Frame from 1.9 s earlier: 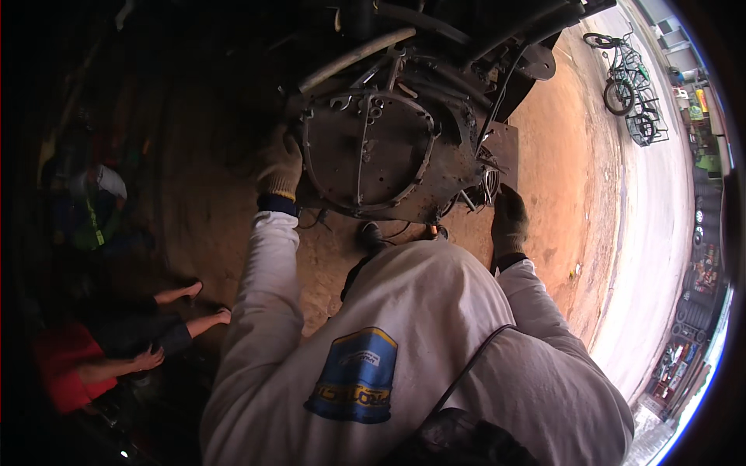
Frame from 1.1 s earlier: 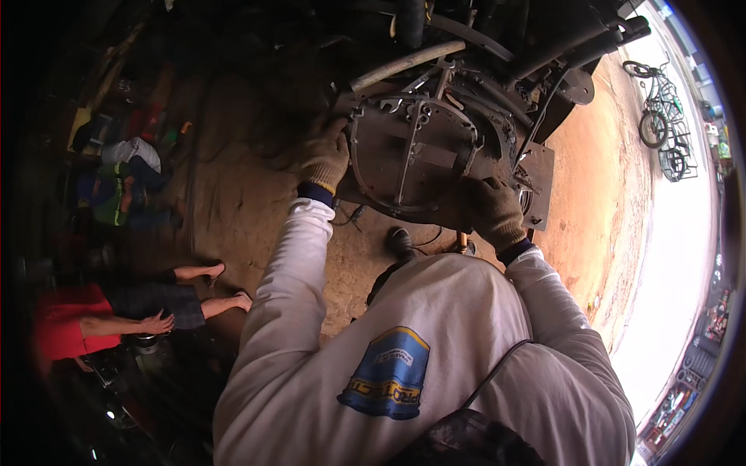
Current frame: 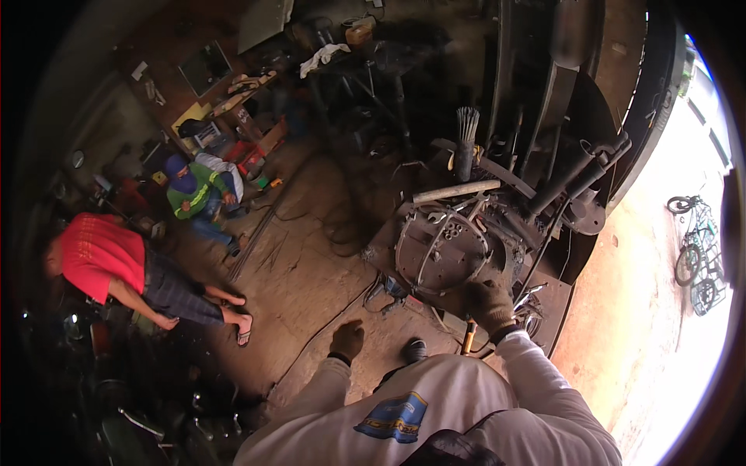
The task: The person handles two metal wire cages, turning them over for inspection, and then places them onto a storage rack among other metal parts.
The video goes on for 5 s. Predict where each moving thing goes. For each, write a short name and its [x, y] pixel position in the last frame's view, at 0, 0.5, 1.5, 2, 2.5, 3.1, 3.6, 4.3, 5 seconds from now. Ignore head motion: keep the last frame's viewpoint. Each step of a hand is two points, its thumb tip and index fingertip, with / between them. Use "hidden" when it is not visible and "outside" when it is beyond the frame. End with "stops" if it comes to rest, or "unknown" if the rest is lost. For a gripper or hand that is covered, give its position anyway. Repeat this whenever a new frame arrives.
left hand: [361, 328]/[360, 321] [349, 418]/[350, 416] [360, 397]/[359, 393] [370, 389]/[370, 382] [360, 397]/[360, 394] [379, 384]/[377, 377] [376, 394]/[374, 388] [379, 391]/[377, 384] [374, 389]/[373, 382]
right hand: [468, 297]/[468, 291] [464, 291]/[464, 285] [496, 418]/[496, 427] [495, 383]/[493, 385] [500, 400]/[498, 406] [498, 394]/[496, 399] stops

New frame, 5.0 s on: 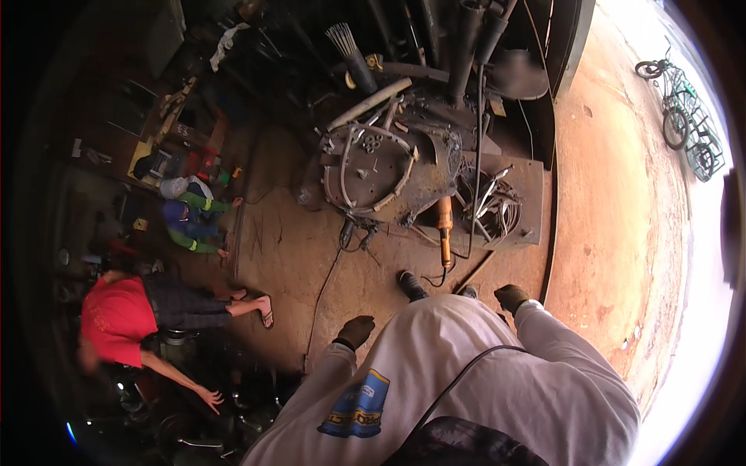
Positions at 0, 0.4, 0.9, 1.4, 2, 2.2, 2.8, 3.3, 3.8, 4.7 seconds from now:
left hand: [373, 326]/[372, 319] [375, 321]/[374, 315] [374, 319]/[374, 312] [377, 319]/[376, 314] [380, 330]/[380, 324] [386, 339]/[383, 333] [375, 310]/[376, 306] [373, 323]/[375, 321] [368, 317]/[369, 311] [379, 336]/[380, 335]
right hand: [496, 293]/[499, 302] [495, 290]/[496, 297] [494, 284]/[497, 293] [474, 267]/[476, 267] [400, 204]/[399, 199] [407, 206]/[405, 200] [406, 208]/[407, 201] [395, 212]/[397, 205] [392, 214]/[396, 205] [400, 209]/[399, 200]

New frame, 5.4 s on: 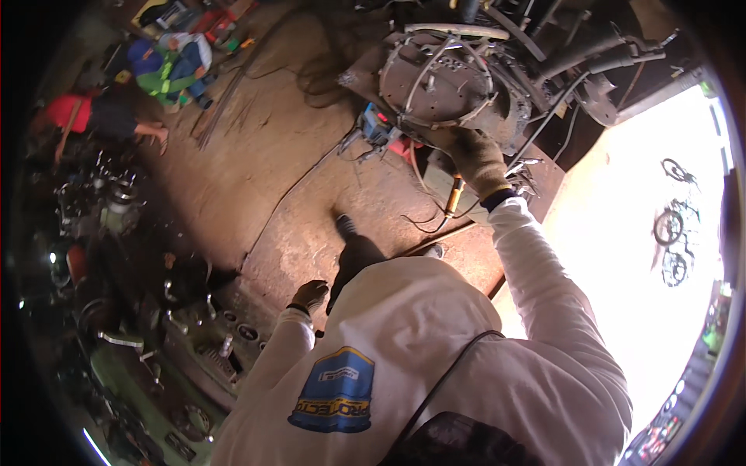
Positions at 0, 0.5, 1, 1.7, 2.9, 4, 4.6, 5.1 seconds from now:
left hand: [325, 290]/[325, 284] [282, 259]/[285, 250] [263, 246]/[267, 242] [266, 158]/[269, 161] [365, 86]/[396, 73] [366, 78]/[400, 75] stops
right hand: [448, 144]/[449, 133] [459, 142]/[460, 141] [439, 119]/[458, 111] [407, 101]/[428, 93] [399, 131]/[427, 140] [339, 214]/[338, 221] [317, 208]/[316, 215] [315, 204]/[313, 210]

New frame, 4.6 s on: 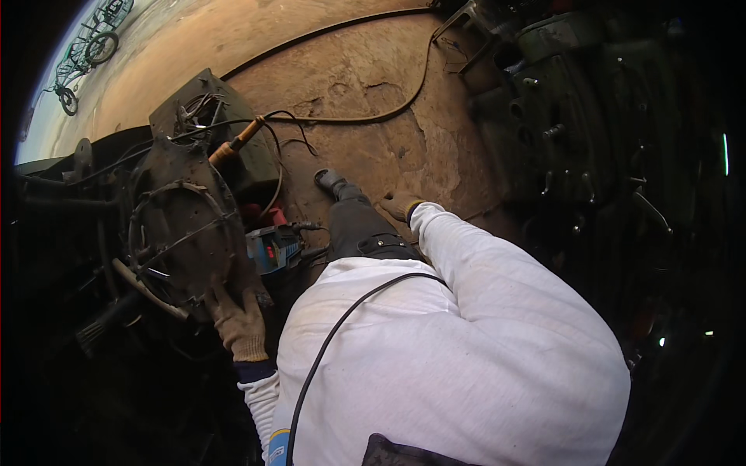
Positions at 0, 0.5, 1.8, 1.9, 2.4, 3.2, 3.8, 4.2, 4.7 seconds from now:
left hand: [246, 292]/[213, 274] [245, 292]/[213, 275] [248, 305]/[222, 305] [250, 310]/[226, 311] [333, 310]/[334, 308] [334, 313]/[337, 310] [347, 311]/[349, 309] stops
right hand: [381, 202]/[388, 199] [380, 208]/[387, 205] [296, 153]/[294, 145] [282, 150]/[277, 141] [175, 217]/[153, 201] [170, 220]/[160, 214] [170, 221]/[160, 216] [163, 219]/[158, 206] [165, 211]/[159, 197]

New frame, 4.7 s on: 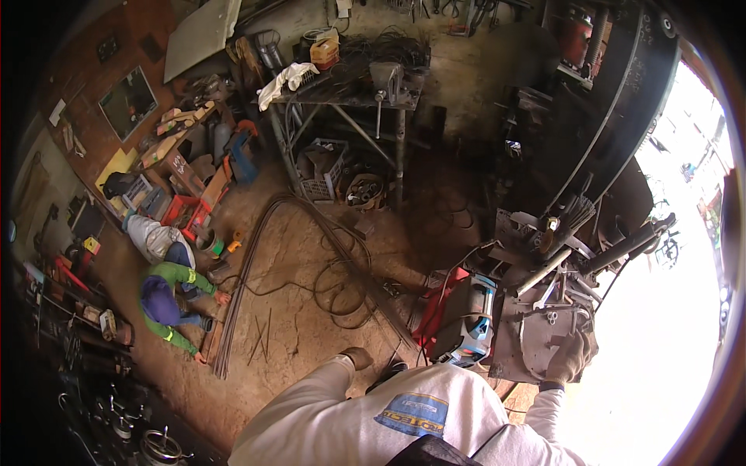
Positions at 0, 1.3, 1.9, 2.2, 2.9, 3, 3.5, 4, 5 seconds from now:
left hand: [369, 361]/[365, 361] [370, 395]/[365, 394] [369, 411]/[363, 409] [373, 432]/[368, 429] [307, 397]/[306, 394] [290, 388]/[288, 384] [267, 400]/[268, 402] [218, 309]/[219, 307] [206, 189]/[209, 186]
right hand: [571, 337]/[577, 334] [566, 306]/[574, 297] [560, 307]/[571, 293] [561, 312]/[571, 297] [570, 301]/[580, 292] [532, 290]/[540, 279] [400, 382]/[408, 382] [300, 204]/[304, 207] [246, 150]/[253, 153]

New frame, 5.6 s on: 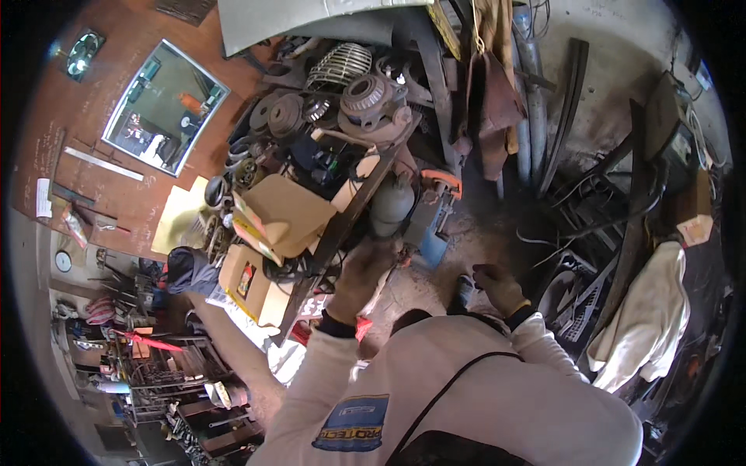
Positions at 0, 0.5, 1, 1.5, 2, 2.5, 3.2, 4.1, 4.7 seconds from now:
curved metal wire cage: [340, 65] [340, 65] [334, 59] [312, 70] [310, 92] [412, 126] [568, 134] [581, 79] [609, 87]
curved metal wire cage: hidden hidden hidden hidden [319, 97] [419, 147] [555, 152] [606, 112] [581, 93]
left hand: [387, 260]/[390, 246] [348, 91]/[338, 85] [311, 71]/[317, 66] [280, 73]/[292, 68] [271, 91]/[289, 90] [388, 127]/[402, 130] [559, 129]/[551, 138] [508, 49]/[505, 33] [577, 68]/[575, 48]
right hand: [478, 278]/[476, 270] [514, 337]/[518, 334] [480, 362]/[486, 359] [490, 312]/[492, 314] [361, 137]/[368, 99] [426, 194]/[454, 163] [555, 191]/[562, 182] [612, 136]/[605, 127] [582, 114]/[572, 102]

